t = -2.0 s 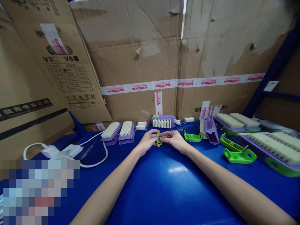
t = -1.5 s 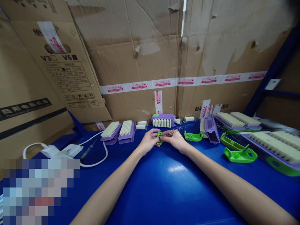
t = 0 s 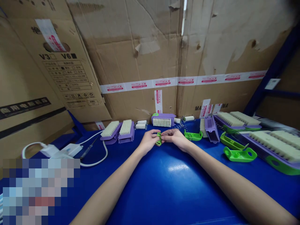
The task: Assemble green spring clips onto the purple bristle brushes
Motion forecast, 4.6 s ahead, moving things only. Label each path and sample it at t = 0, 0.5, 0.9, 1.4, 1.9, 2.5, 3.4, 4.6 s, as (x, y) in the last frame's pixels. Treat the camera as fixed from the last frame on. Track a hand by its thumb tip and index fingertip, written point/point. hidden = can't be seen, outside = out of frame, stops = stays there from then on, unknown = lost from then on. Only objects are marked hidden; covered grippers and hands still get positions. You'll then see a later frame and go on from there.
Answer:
small green plastic clip: (159, 138) (159, 140) (159, 140) (159, 140) (160, 141) (160, 141) (159, 144) (159, 136)
metal coil spring: (168, 133) (169, 135) (170, 134) (169, 134) (169, 133) (168, 133) (162, 135) (171, 134)
left hand: (161, 138)/(161, 132) (161, 137)/(161, 133) (161, 137)/(161, 133) (162, 138)/(162, 133) (163, 138)/(163, 133) (163, 142)/(164, 133) (160, 146)/(166, 140) (160, 140)/(162, 131)

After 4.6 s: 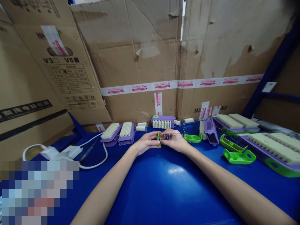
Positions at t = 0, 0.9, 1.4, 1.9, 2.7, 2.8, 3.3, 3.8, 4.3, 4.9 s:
left hand: (160, 142)/(162, 133) (163, 141)/(160, 130) (160, 139)/(166, 132) (163, 136)/(162, 134) (162, 136)/(161, 134) (164, 138)/(161, 134) (161, 137)/(161, 132) (162, 137)/(161, 131) (161, 141)/(161, 132) (162, 136)/(161, 131)
right hand: (160, 140)/(159, 137) (160, 136)/(161, 136) (163, 133)/(164, 138) (161, 135)/(163, 136) (160, 137)/(163, 133) (161, 136)/(163, 132) (160, 137)/(162, 133) (160, 137)/(162, 134) (160, 140)/(160, 137) (161, 137)/(162, 135)

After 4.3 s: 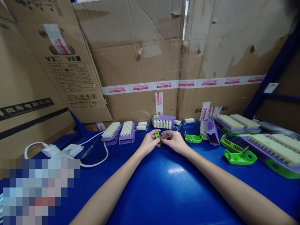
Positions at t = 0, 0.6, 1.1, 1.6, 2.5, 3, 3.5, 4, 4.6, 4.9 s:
left hand: (161, 140)/(161, 131) (163, 135)/(161, 131) (158, 133)/(160, 131) (160, 137)/(162, 131) (162, 140)/(161, 131) (160, 140)/(160, 131) (159, 139)/(160, 132) (161, 141)/(161, 132) (160, 138)/(161, 131) (160, 139)/(161, 131)

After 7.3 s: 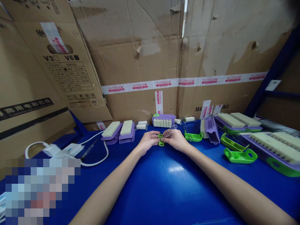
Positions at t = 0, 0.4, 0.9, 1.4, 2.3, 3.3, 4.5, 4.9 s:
small green plastic clip: (161, 140) (160, 140) (160, 139) (160, 139) (159, 139) (157, 135) (160, 137) (159, 136)
left hand: (163, 140)/(161, 133) (164, 139)/(161, 134) (163, 140)/(160, 133) (161, 140)/(161, 134) (162, 138)/(162, 132) (159, 132)/(158, 128) (163, 139)/(160, 130) (162, 139)/(160, 130)

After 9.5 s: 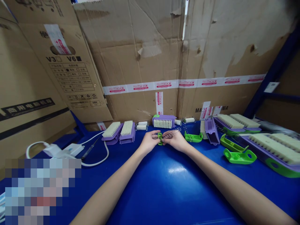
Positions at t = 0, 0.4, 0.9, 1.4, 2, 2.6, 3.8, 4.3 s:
right hand: (162, 140)/(162, 139) (161, 140)/(160, 139) (162, 136)/(161, 133) (161, 137)/(161, 135) (163, 137)/(163, 132) (163, 138)/(163, 132) (166, 130)/(165, 131) (166, 132)/(163, 130)

